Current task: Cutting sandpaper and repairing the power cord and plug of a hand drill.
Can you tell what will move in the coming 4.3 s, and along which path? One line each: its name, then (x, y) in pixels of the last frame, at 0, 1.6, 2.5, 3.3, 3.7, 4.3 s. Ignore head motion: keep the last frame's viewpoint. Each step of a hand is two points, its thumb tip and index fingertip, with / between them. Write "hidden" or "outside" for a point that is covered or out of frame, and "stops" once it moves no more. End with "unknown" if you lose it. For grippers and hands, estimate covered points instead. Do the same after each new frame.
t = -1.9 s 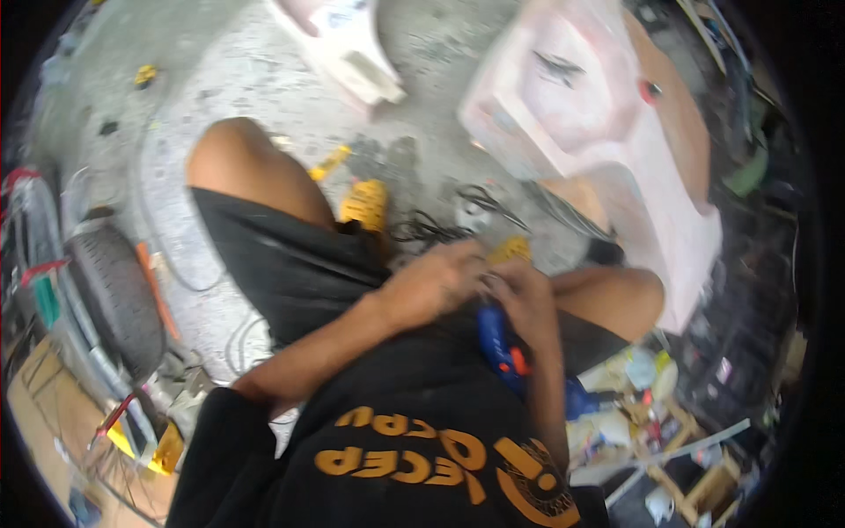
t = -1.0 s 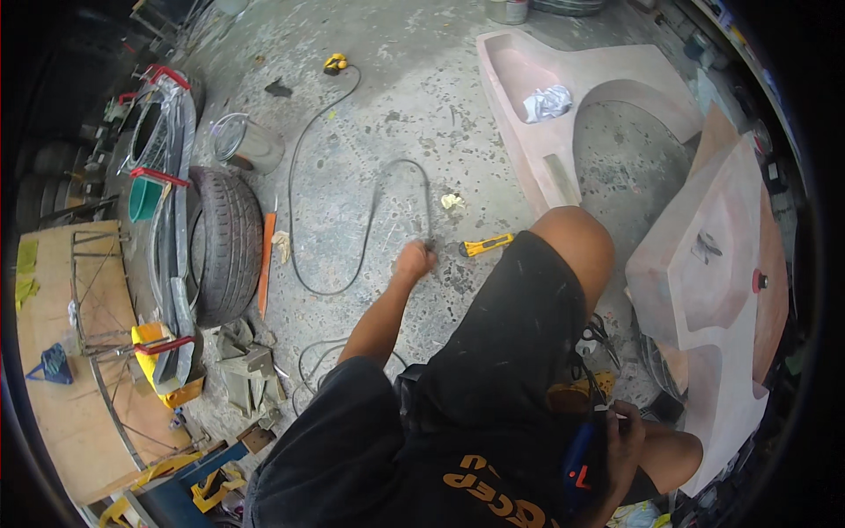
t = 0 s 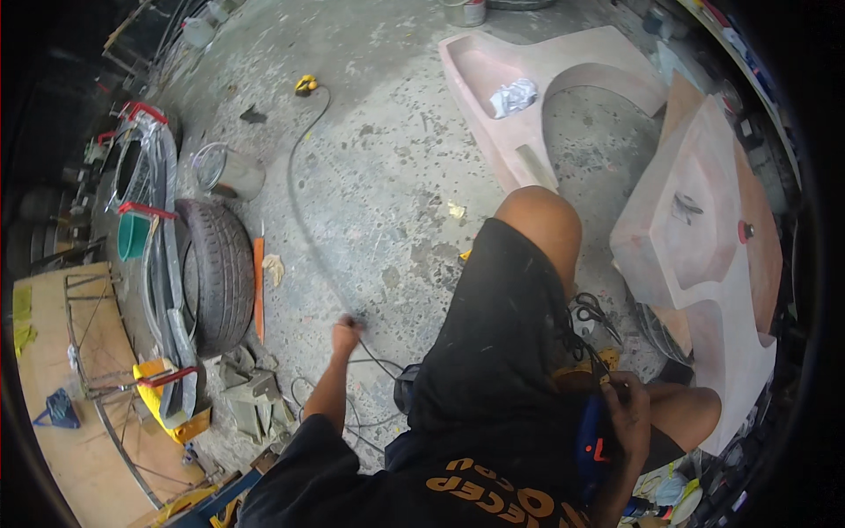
black drill power cord: (582, 346) (570, 316) (595, 303) (594, 280) (580, 284) (587, 293)
left hand: (353, 330)/(346, 329) (556, 284)/(556, 302) (520, 286)/(526, 272) (562, 261)/(558, 261) (541, 267)/(537, 266) (534, 271)/(538, 263)
right hand: (602, 384)/(610, 373) (597, 353)/(600, 345) (579, 304)/(590, 285) (576, 287)/(564, 261) (551, 278)/(547, 269) (564, 281)/(556, 276)

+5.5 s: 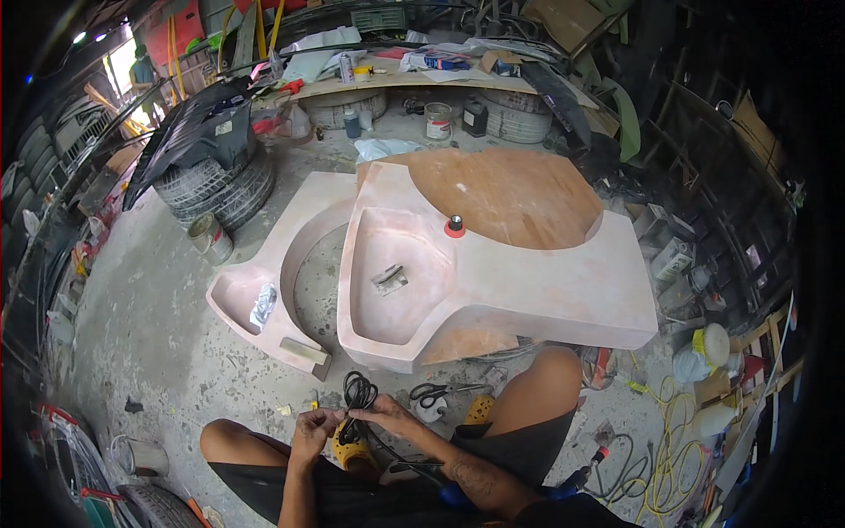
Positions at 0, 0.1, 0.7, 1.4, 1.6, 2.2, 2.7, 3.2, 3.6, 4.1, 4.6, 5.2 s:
black drill power cord: (357, 404) (352, 407) (355, 407) (352, 402) (363, 404) (366, 408) (362, 405) (358, 403) (355, 404) (362, 406) (356, 414) (384, 448)
left hand: (341, 415)/(341, 422) (333, 414)/(340, 421) (341, 413)/(339, 416) (332, 413)/(333, 418) (343, 403)/(338, 411) (350, 424)/(345, 423) (347, 411)/(343, 406) (335, 413)/(336, 415) (346, 423)/(343, 416) (351, 419)/(355, 426) (336, 419)/(339, 424) (321, 414)/(318, 421)
right hand: (350, 413)/(345, 407) (349, 416)/(341, 409) (350, 413)/(347, 411) (349, 411)/(347, 408) (355, 405)/(357, 405) (356, 401)/(355, 404) (357, 401)/(350, 401) (356, 406)/(347, 401) (352, 404)/(346, 402) (362, 402)/(349, 402) (347, 403)/(344, 408) (353, 443)/(367, 432)

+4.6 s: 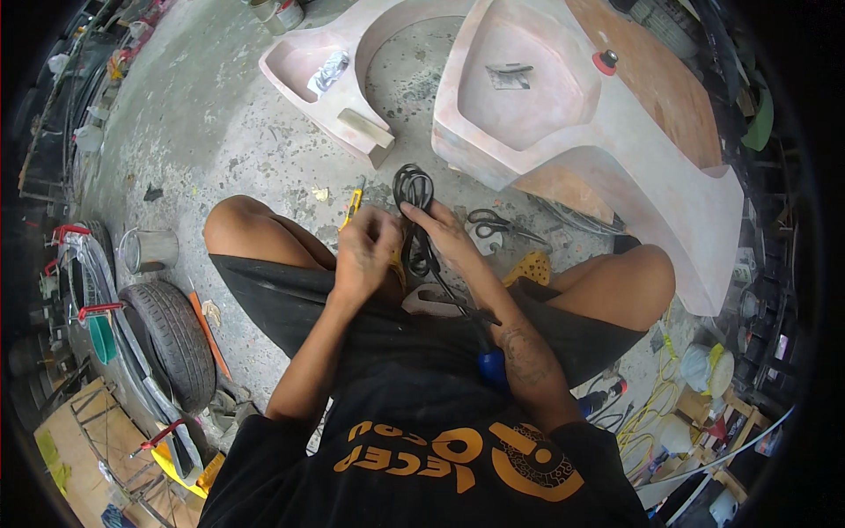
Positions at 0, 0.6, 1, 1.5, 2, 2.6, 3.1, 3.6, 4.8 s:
blue electric hand drill: (492, 367) (492, 367) (492, 367) (500, 377) (474, 403) (495, 367) stops
black drill power cord: (415, 218) (424, 268) (450, 296) (454, 295) (454, 295) (430, 248) (436, 243) (451, 246) (425, 273)
thin twist tie: hidden hidden hidden hidden hidden (437, 178) (419, 175) (449, 219) hidden
black drill chuck key: hidden hidden hidden hidden hidden (467, 225) (470, 230) (480, 227) (492, 238)
left hand: (393, 217)/(394, 224) (379, 205)/(373, 214) (462, 270)/(456, 270) (460, 253)/(453, 253) (447, 167)/(440, 163) (451, 183)/(443, 183) (426, 174)/(426, 181) (455, 224)/(455, 220) (468, 247)/(464, 234)
right hand: (409, 201)/(401, 205) (394, 251)/(411, 242) (424, 226)/(433, 231) (478, 388)/(512, 373) (444, 322)/(473, 312) (470, 236)/(469, 230) (479, 238)/(469, 227) (483, 237)/(484, 227) (482, 248)/(480, 229)

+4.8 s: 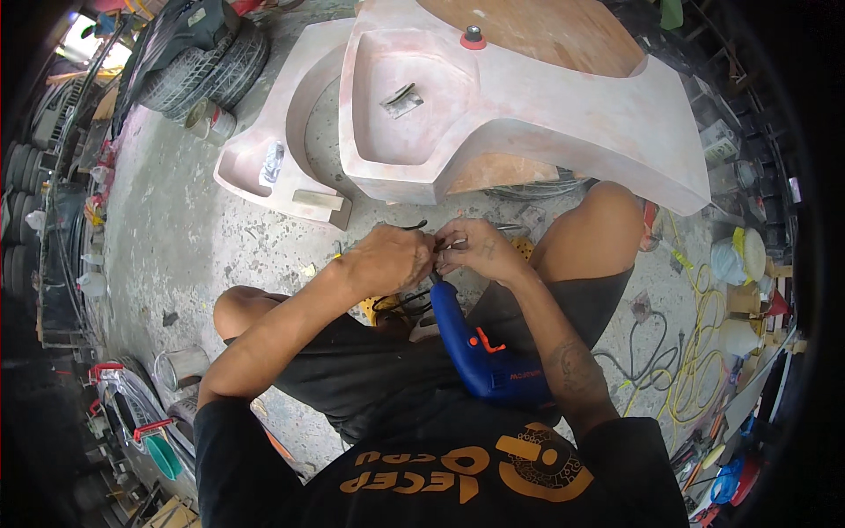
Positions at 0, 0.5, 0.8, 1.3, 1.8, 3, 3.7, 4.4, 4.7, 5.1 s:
black drill power cord: (403, 302) (409, 282) (410, 283) stops
black drill chuck key: (446, 247) (429, 252) (432, 254) (430, 255) (432, 254) (441, 249) (437, 248) (437, 245) (441, 243) (446, 243)
left hand: (424, 265)/(419, 255) (413, 255)/(409, 258) (413, 262)/(409, 266) (409, 261)/(410, 270) (411, 262)/(410, 273) (416, 236)/(413, 234) (416, 220)/(416, 225) (428, 226)/(427, 229) (437, 225)/(435, 227) (442, 220)/(439, 226)
right hand: (440, 260)/(433, 244) (439, 250)/(436, 250) (441, 246)/(441, 248) (439, 248)/(442, 248) (443, 247)/(437, 246) (438, 259)/(433, 235) (448, 252)/(444, 242) (445, 252)/(443, 239) (455, 250)/(448, 233) (462, 254)/(455, 230)

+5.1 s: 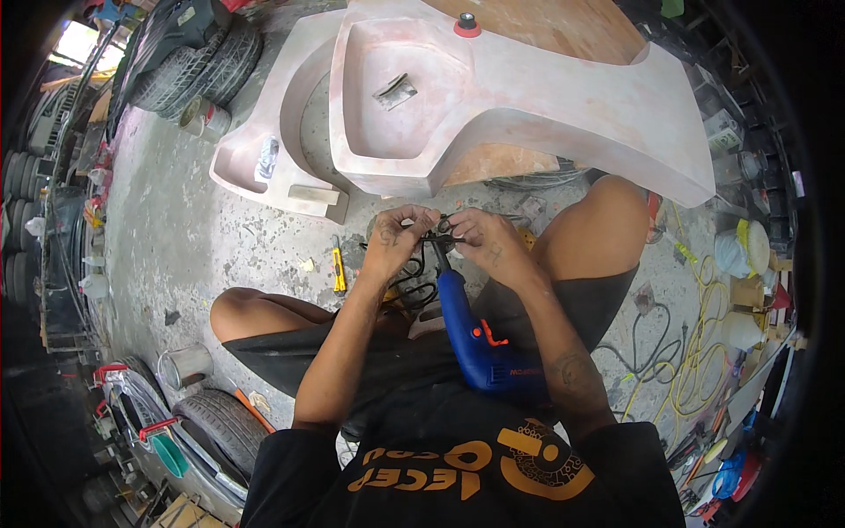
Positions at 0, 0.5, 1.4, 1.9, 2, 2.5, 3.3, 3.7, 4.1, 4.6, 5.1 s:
black drill power cord: (413, 280) (411, 280) (394, 281) (399, 282) (407, 290) (406, 280) (412, 284) (422, 277) (419, 282) stops
thin twist tie: hidden hidden hidden (433, 230) (431, 232) (429, 236) (445, 232) (444, 236) (439, 228) (410, 216) (424, 239)
left hand: (437, 214)/(435, 220) (437, 215)/(440, 215) (432, 227)/(438, 227) (410, 248)/(420, 237) (416, 250)/(411, 240) (418, 225)/(429, 204) (445, 242)/(440, 231) (447, 244)/(436, 234) (444, 241)/(438, 234) (431, 235)/(430, 237) (416, 231)/(418, 225)
right hand: (460, 249)/(452, 224) (463, 245)/(455, 219) (461, 243)/(450, 218) (466, 235)/(456, 226) (463, 235)/(455, 226) (452, 238)/(449, 228) (448, 225)/(448, 226) (456, 234)/(447, 226) (448, 228)/(444, 223) (436, 250)/(438, 235) (434, 246)/(436, 237)

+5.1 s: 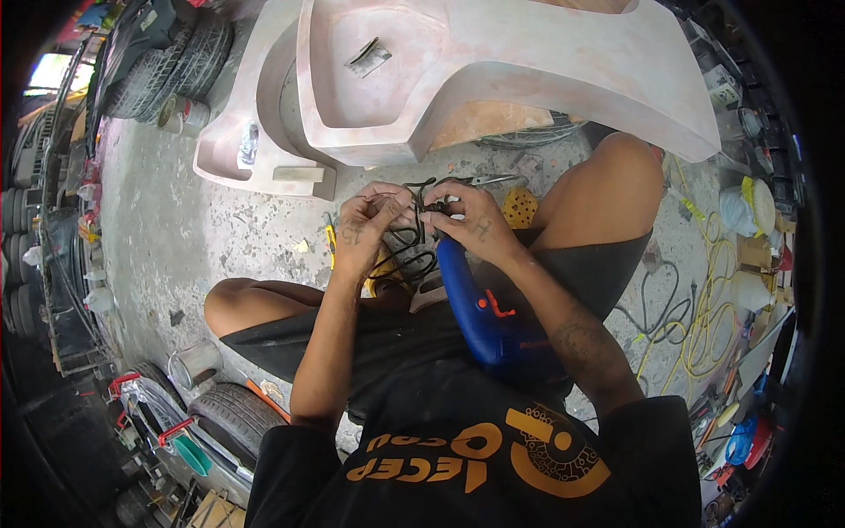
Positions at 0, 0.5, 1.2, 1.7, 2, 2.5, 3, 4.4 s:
black drill power cord: (408, 253) (406, 254) (405, 252) (405, 257) (412, 252) (392, 261) (409, 262) (417, 262)
left hand: (405, 201)/(406, 194) (413, 215)/(415, 206) (412, 205)/(417, 200) (413, 212)/(413, 208) (420, 205)/(418, 209) (408, 223)/(400, 230) (408, 227)/(424, 212) (419, 221)/(426, 202)
right hand: (425, 215)/(427, 205) (427, 220)/(429, 209) (424, 220)/(426, 209) (421, 223)/(429, 199) (422, 222)/(432, 205) (412, 248)/(411, 234) (427, 233)/(438, 210) (419, 227)/(429, 207)

